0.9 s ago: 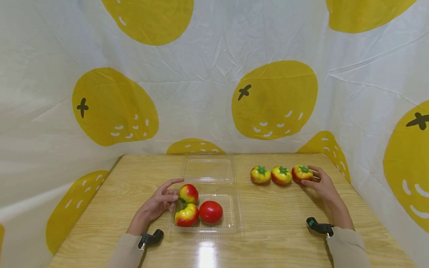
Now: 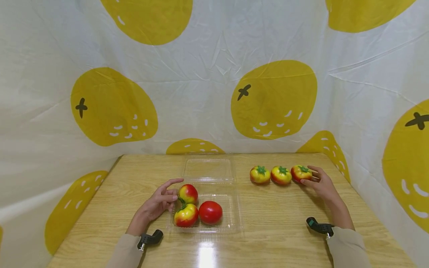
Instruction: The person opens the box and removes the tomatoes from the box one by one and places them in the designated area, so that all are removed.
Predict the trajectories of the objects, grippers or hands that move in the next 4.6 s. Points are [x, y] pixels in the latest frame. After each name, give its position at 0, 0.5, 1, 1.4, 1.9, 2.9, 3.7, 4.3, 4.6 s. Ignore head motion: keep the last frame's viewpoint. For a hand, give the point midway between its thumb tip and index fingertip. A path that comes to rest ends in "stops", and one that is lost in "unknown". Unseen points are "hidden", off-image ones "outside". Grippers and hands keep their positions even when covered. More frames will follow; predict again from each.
right hand: [311, 173] [312, 170] [308, 164] [308, 162] [302, 157] [273, 162] [236, 174] [217, 191] [210, 201]

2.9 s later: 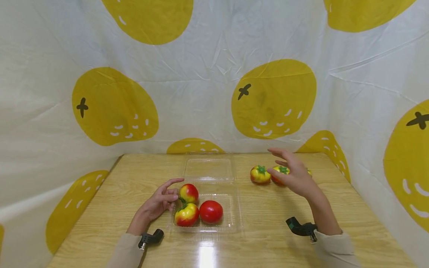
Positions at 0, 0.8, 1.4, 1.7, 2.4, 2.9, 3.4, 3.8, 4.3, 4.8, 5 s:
red and yellow tomato: [211, 211] [211, 211] [211, 211] [211, 211] [211, 212] [211, 214] [211, 210] [210, 201] [212, 191] [217, 184] [220, 182]
right hand: [273, 161] [236, 173] [217, 190] [210, 201] [208, 214] [209, 218] [210, 212] [209, 206] [211, 194] [218, 188] [221, 186]

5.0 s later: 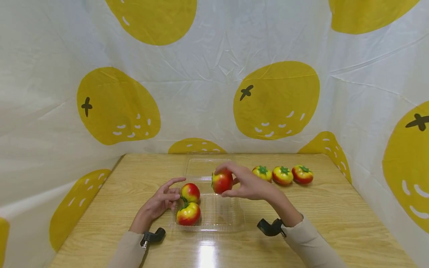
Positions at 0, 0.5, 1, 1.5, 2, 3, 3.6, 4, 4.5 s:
red and yellow tomato: [222, 182] [231, 180] [238, 181] [245, 180] [250, 180] [260, 177] [269, 177] [271, 179] [272, 184]
right hand: [223, 186] [230, 182] [241, 182] [248, 181] [254, 181] [264, 177] [272, 175] [275, 179] [276, 185]

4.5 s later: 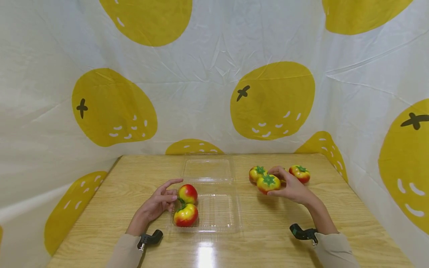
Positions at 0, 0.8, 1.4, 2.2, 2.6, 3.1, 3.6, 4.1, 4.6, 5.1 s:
red and yellow tomato: [269, 184] [267, 191] [265, 192] stops

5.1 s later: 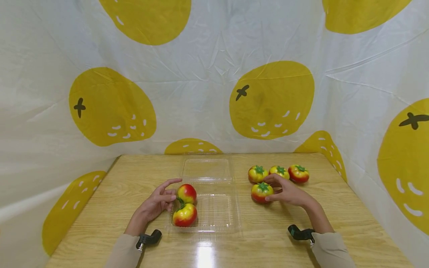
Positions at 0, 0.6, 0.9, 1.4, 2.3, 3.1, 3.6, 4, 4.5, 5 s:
right hand: [270, 190] [271, 185] [271, 183] [264, 183] [234, 178] [201, 186] [190, 192] stops

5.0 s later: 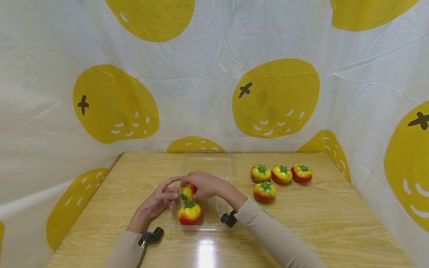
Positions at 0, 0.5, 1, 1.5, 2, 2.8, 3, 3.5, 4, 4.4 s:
red and yellow tomato: [189, 192] [190, 189] [194, 184] [204, 180] [212, 179] [228, 178] [232, 178] [241, 180] [253, 179] [261, 177]
right hand: [192, 193] [191, 189] [195, 185] [205, 180] [214, 180] [232, 178] [235, 178] [246, 182] [257, 181] [266, 179]

